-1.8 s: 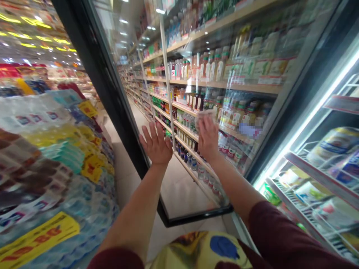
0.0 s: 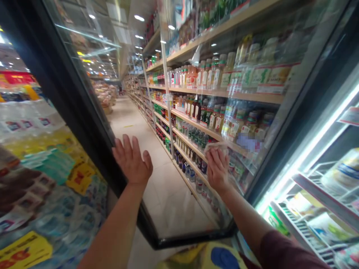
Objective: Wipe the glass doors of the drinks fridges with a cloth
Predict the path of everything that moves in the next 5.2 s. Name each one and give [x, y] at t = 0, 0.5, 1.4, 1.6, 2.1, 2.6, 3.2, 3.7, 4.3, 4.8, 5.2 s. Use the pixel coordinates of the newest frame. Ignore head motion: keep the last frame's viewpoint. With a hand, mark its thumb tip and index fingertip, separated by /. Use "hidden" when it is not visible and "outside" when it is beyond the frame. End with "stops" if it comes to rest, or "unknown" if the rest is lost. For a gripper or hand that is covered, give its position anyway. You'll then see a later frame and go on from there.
small pale patterned cloth: [217, 151] [185, 153] [173, 148] [216, 115] [241, 124] [255, 141] [231, 155] [201, 159] [209, 136] [210, 126] [213, 124]
black-framed glass fridge door: [186, 106] [180, 103] [181, 103] [179, 101] [182, 102] [185, 106] [187, 108] [189, 108] [182, 103] stops
right hand: [213, 160]/[212, 148] [185, 164]/[176, 154] [177, 158]/[166, 147] [203, 140]/[200, 123] [224, 145]/[227, 130] [239, 155]/[247, 143] [228, 162]/[231, 152] [203, 168]/[197, 157] [199, 155]/[195, 140] [199, 149]/[195, 134] [205, 144]/[200, 131]

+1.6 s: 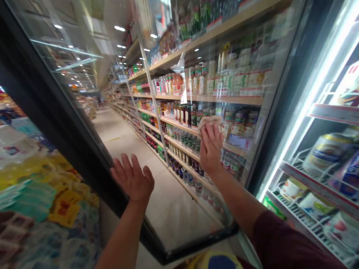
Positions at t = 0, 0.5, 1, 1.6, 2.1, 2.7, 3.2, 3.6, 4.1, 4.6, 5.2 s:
small pale patterned cloth: [210, 124] [232, 129] [246, 141] [228, 157] [202, 167] [206, 144] [206, 134] [208, 132] [243, 124] [256, 126] [207, 145]
black-framed glass fridge door: [173, 114] [175, 113] [179, 117] [181, 119] [183, 119] [176, 115] [174, 115] [175, 113] [176, 112] [176, 111] [180, 113]
right hand: [201, 149]/[197, 134] [221, 150]/[222, 136] [235, 156]/[240, 145] [226, 164]/[228, 155] [205, 174]/[198, 165] [199, 163]/[195, 149] [199, 157]/[193, 144] [203, 151]/[197, 140] [229, 144]/[231, 130] [241, 145]/[246, 133] [209, 152]/[202, 141]

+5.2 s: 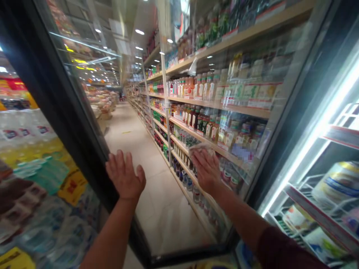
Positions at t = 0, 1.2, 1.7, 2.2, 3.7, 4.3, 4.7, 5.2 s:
small pale patterned cloth: [201, 152] [182, 149] [155, 174] [129, 171] [156, 198] [165, 191] [173, 182] [176, 166]
left hand: [141, 167]/[129, 153] [141, 170]/[129, 155] [153, 170]/[153, 166] [155, 176]/[143, 165] [165, 198]/[166, 191] [175, 196]/[178, 190] [183, 187]/[184, 178] [189, 174]/[188, 162]
right hand: [204, 159]/[196, 147] [176, 170]/[170, 157] [200, 167]/[201, 152] [206, 169]/[208, 155] [196, 174]/[201, 160] [198, 172]/[201, 161] [199, 172]/[202, 160] [201, 172]/[203, 161]

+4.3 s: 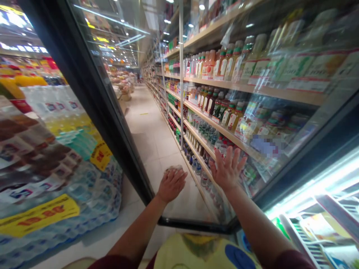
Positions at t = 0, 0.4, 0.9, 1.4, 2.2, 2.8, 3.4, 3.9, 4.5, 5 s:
small pale patterned cloth: [174, 173] [183, 166] [187, 151] [173, 163] [140, 159] [160, 160] [178, 149] [184, 157] [182, 160] [179, 168]
black-framed glass fridge door: [197, 96] [197, 94] [198, 96] [196, 96] [199, 96] [201, 97] [203, 98] [207, 99] [207, 98] [202, 104]
left hand: [184, 179]/[187, 174] [193, 172]/[194, 163] [200, 161]/[201, 148] [183, 168]/[187, 159] [157, 164]/[148, 153] [171, 164]/[168, 152] [188, 162]/[191, 150] [193, 172]/[196, 160] [178, 175]/[177, 150] [150, 162]/[146, 146]
right hand: [210, 160]/[215, 149] [211, 160]/[216, 148] [214, 161]/[218, 150] [214, 162]/[219, 151] [214, 162]/[218, 150] [213, 160]/[217, 149] [212, 160]/[216, 149] [212, 160]/[216, 149] [181, 181]/[180, 169] [172, 180]/[172, 170]

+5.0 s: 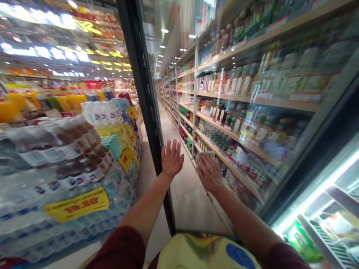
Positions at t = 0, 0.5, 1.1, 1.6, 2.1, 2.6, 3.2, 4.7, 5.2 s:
small pale patterned cloth: [205, 158] [210, 144] [257, 129] [287, 138] [294, 158] [308, 131] [268, 140] [202, 173] [203, 173]
black-framed glass fridge door: [222, 111] [227, 113] [227, 116] [224, 118] [223, 116] stops
left hand: [182, 154]/[179, 142] [182, 161]/[178, 148] [182, 170]/[178, 157] [182, 173]/[177, 158] [182, 174]/[176, 158] [182, 174]/[176, 158] [182, 173]/[177, 157] stops
right hand: [199, 168]/[200, 160] [202, 159]/[198, 148] [238, 148]/[242, 131] [265, 147]/[279, 132] [283, 160]/[299, 152] [294, 138]/[306, 127] [253, 153]/[255, 136] [207, 183]/[194, 175] [210, 181]/[197, 175]

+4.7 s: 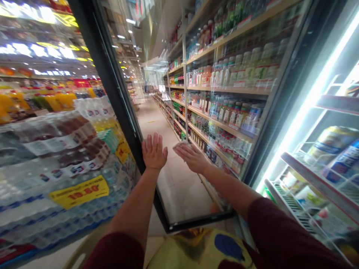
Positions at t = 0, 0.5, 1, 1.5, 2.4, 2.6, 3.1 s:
small pale patterned cloth: [181, 147] [182, 147] [197, 140] [215, 128] [234, 141] [243, 135] [252, 138]
right hand: [185, 154]/[175, 148] [188, 154]/[177, 148] [200, 150]/[190, 144] [211, 142]/[206, 131] [227, 146]/[234, 135] [233, 142]/[241, 131] [244, 140]/[253, 133]

